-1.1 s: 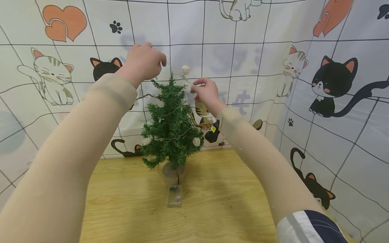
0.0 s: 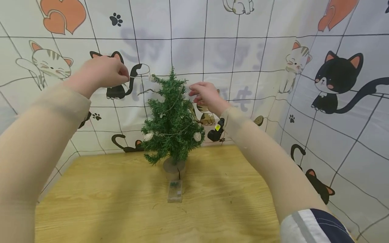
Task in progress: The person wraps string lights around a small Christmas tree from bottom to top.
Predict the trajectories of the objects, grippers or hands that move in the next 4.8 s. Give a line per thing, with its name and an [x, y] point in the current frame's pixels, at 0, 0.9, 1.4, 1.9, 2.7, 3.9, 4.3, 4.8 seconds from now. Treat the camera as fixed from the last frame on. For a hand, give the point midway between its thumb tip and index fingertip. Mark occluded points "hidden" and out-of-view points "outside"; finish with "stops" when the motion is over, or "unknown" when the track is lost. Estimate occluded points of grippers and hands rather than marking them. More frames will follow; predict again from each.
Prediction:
string lights with white roses: [172, 108] [178, 113] [181, 110] [176, 108] [174, 108] [173, 114] stops
left hand: [129, 77] [181, 93] [189, 88] [186, 72] [166, 77] [163, 133] [166, 149] [170, 160]
right hand: [192, 86] [185, 100] [189, 98] [190, 75] [184, 75] [195, 103] [190, 109] [188, 113]

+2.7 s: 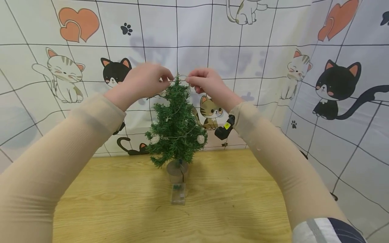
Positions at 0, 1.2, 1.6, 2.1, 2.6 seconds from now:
string lights with white roses: [179, 112] [178, 117] stops
left hand: [172, 83] [168, 135] [171, 151] [174, 162] [173, 165]
right hand: [189, 81] [199, 108] [194, 114] [192, 117] [195, 122]

